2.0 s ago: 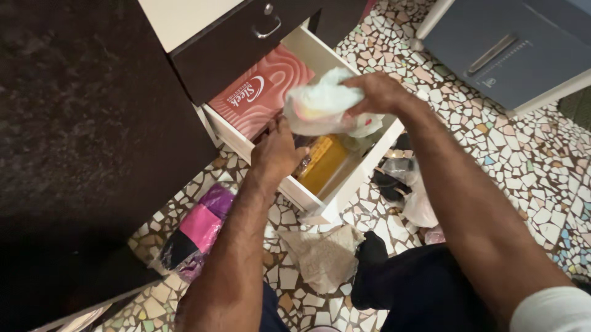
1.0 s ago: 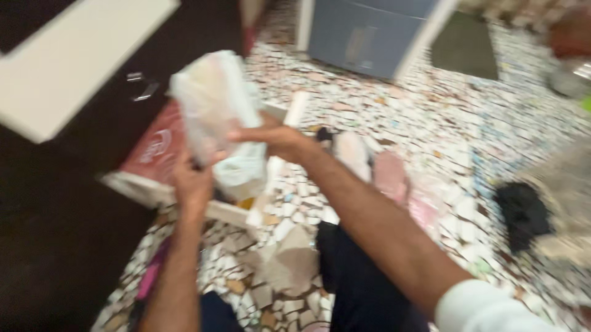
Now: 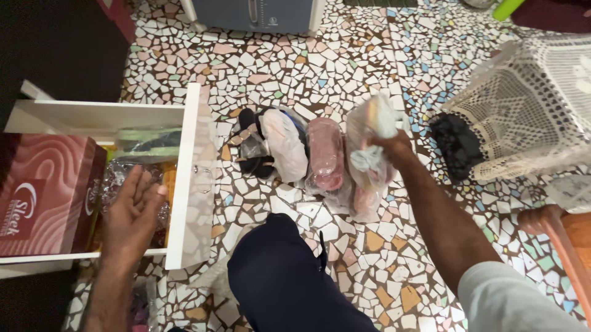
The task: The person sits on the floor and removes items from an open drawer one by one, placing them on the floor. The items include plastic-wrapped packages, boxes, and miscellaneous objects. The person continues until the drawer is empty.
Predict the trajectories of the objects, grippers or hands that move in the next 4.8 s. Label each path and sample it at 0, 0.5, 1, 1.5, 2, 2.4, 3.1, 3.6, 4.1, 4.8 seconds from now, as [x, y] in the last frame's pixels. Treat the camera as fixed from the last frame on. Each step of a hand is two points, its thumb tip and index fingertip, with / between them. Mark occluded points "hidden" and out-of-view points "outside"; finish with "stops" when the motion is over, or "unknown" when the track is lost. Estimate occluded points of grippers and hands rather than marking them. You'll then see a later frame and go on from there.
white knotted plastic bag package: [372, 138] [360, 142] [395, 149] stops
red patterned sandals in clear plastic: [134, 189] [134, 189] [134, 189] [134, 189] [134, 189] [110, 194] [111, 194] [124, 192] [128, 191] [41, 188]
left hand: [162, 190]/[135, 165] [129, 201]/[105, 183] [96, 208]/[48, 194] [60, 245]/[25, 226] [82, 254]/[45, 228] [77, 253]/[44, 225] [81, 258]/[48, 228] [91, 253]/[46, 233] [84, 256]/[48, 235] [50, 227]/[68, 203]
right hand: [371, 142]/[378, 141] [358, 144]/[383, 136] [312, 98]/[322, 91] [151, 180]/[140, 168] [140, 226]/[133, 214] [132, 231]/[139, 205] [111, 230]/[146, 193] [141, 212]/[157, 190] [154, 183]/[158, 176] [106, 168]/[86, 140]

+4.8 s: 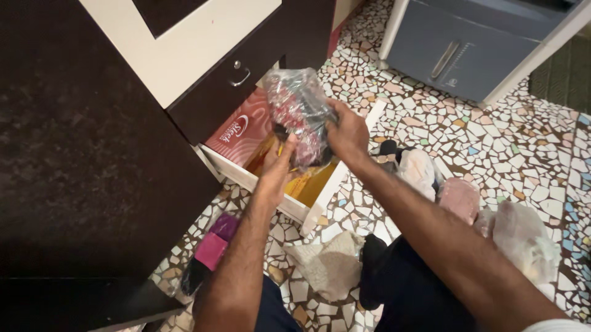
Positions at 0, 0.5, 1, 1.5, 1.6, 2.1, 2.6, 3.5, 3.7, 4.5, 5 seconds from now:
red patterned sandals in clear plastic: [299, 115] [294, 117] [281, 122] [281, 114] [280, 112] [284, 122] [303, 133] [423, 174] [438, 175] [442, 169] [445, 166]
left hand: [292, 139]/[289, 134] [311, 156]/[299, 142] [295, 159]/[282, 144] [296, 156]/[279, 140] [297, 155]/[277, 135] [298, 158]/[289, 139] [309, 154]/[301, 140] [414, 199]/[399, 177] [418, 198]/[407, 184] [317, 170]/[311, 150] [303, 175]/[295, 149]
right hand: [328, 123]/[327, 101] [321, 146]/[331, 114] [302, 163]/[304, 118] [298, 163]/[307, 115] [298, 160]/[308, 113] [296, 162]/[306, 120] [315, 144]/[324, 120] [433, 194]/[448, 183] [443, 195]/[458, 187] [444, 193]/[450, 184] [434, 155]/[439, 143]

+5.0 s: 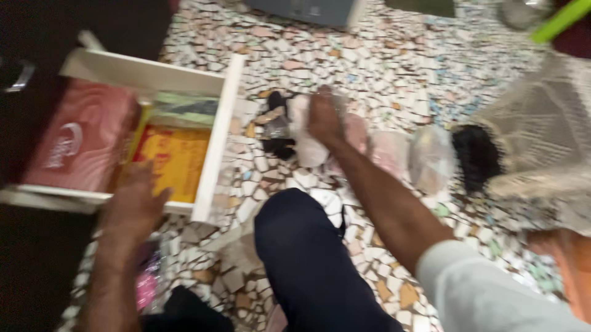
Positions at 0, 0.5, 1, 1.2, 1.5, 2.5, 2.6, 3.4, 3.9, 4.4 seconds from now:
light green slippers in clear plastic: [185, 108] [185, 108] [185, 108] [185, 108] [174, 113] [167, 113] [164, 112] [140, 116] [18, 97] [72, 184]
left hand: [170, 190]/[149, 162] [150, 206]/[104, 181] [153, 204]/[125, 180] [165, 189]/[133, 163] [168, 188]/[143, 157] [174, 203]/[150, 169] [173, 204]/[151, 169] [158, 211]/[138, 192] [139, 165]/[116, 164] [115, 168]/[112, 150]
right hand: [311, 110]/[312, 97] [194, 159]/[188, 152] [204, 179]/[197, 168] [198, 151]/[197, 143] [210, 119]/[212, 108] [212, 138]/[198, 101] [211, 138]/[197, 100] [176, 109]/[171, 81] [150, 70]/[167, 56] [188, 168]/[191, 148]

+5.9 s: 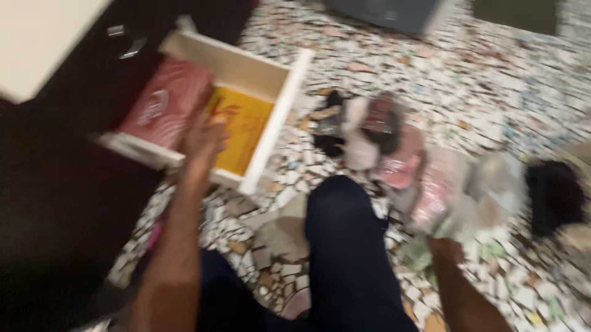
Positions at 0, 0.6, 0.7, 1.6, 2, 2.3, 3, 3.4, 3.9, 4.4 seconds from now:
light green slippers in clear plastic: [427, 244] [412, 267] hidden hidden hidden hidden hidden hidden hidden hidden
pink Sleek shoebox: [166, 103] [166, 103] [166, 103] [154, 111] [161, 108] [177, 100] [237, 88] [348, 133] [320, 196] [296, 207]
off-white cloth: [279, 231] [279, 231] [279, 231] [279, 231] [279, 231] [279, 231] [279, 231] [279, 231] [278, 231] [258, 260]
left hand: [221, 121]/[219, 116] [204, 188]/[192, 181] [193, 183]/[179, 175] [161, 175]/[141, 160] [163, 173]/[144, 161] [164, 173]/[148, 168] [150, 160]/[113, 152] [291, 230]/[292, 232] [293, 259]/[296, 252] [244, 242]/[244, 244]
right hand: [419, 223]/[448, 225] [216, 137]/[210, 118] [191, 146]/[193, 125] [148, 135]/[167, 141] [172, 123]/[182, 131] [191, 107]/[194, 112] [267, 118]/[267, 115] [372, 169]/[373, 163] [344, 212]/[347, 212] [309, 229]/[305, 230]

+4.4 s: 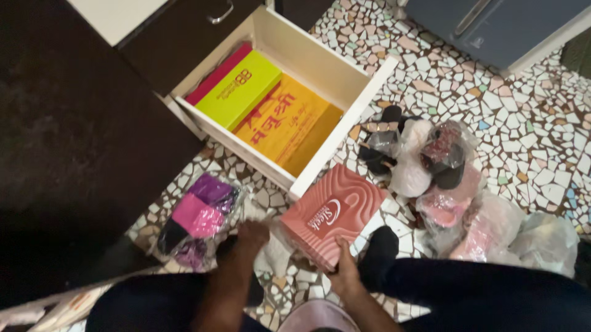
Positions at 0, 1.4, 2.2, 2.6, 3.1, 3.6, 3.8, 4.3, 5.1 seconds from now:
pink Sleek shoebox: [332, 215] [291, 221] stops
lime green and pink shoebox: [235, 87] [235, 87] [230, 85] [228, 82] [231, 75] [278, 54] [308, 78] [359, 223] [322, 219]
off-white cloth: [274, 251] [249, 240] stops
left hand: [266, 229]/[265, 231] [213, 132]/[198, 98] [200, 131]/[189, 100] [204, 129]/[196, 97] [209, 127]/[200, 95] [217, 104]/[190, 97] [224, 113]/[220, 106] [309, 219]/[292, 220] [255, 197]/[255, 196]
right hand: [338, 240]/[332, 240] [220, 126]/[235, 121] [222, 110]/[223, 113] [221, 100]/[216, 111] [230, 88]/[224, 105] [286, 73]/[280, 89] [319, 125]/[311, 123] [354, 252]/[343, 250] [339, 218]/[367, 209]

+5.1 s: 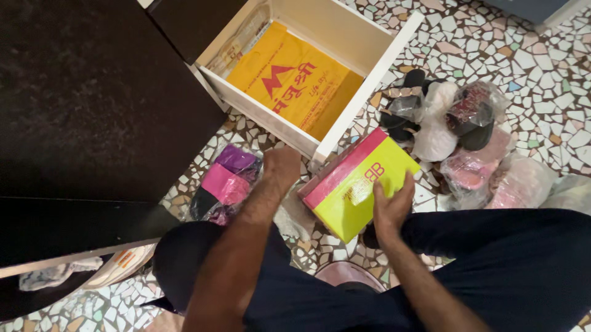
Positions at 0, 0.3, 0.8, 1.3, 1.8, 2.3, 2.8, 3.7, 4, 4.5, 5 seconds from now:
off-white cloth: [294, 214] [294, 214] [294, 214] [294, 214] [284, 200] [276, 214] [271, 156] [263, 67] [259, 93] [234, 106] [219, 133]
yellow printed shopping bag: [294, 81] [294, 81] [294, 81] [294, 81] [294, 81] [294, 81] [294, 81] [294, 81] [294, 81] [288, 78] [280, 64]
left hand: [292, 165]/[292, 164] [287, 201]/[286, 201] [280, 210]/[279, 210] [285, 161]/[286, 160] [291, 211]/[290, 202] [293, 215]/[290, 209] [253, 151]/[256, 151] [256, 69]/[265, 58] [260, 93]/[261, 94] [264, 111]/[263, 104] [262, 103]/[263, 106]
right hand: [378, 183]/[408, 172] [322, 144]/[323, 127] [319, 147]/[320, 133] [320, 152]/[321, 131] [314, 194]/[303, 185] [308, 209]/[299, 198] [291, 188]/[289, 136] [303, 90]/[310, 84] [305, 103]/[309, 105] [308, 106]/[314, 113] [318, 36]/[328, 33]

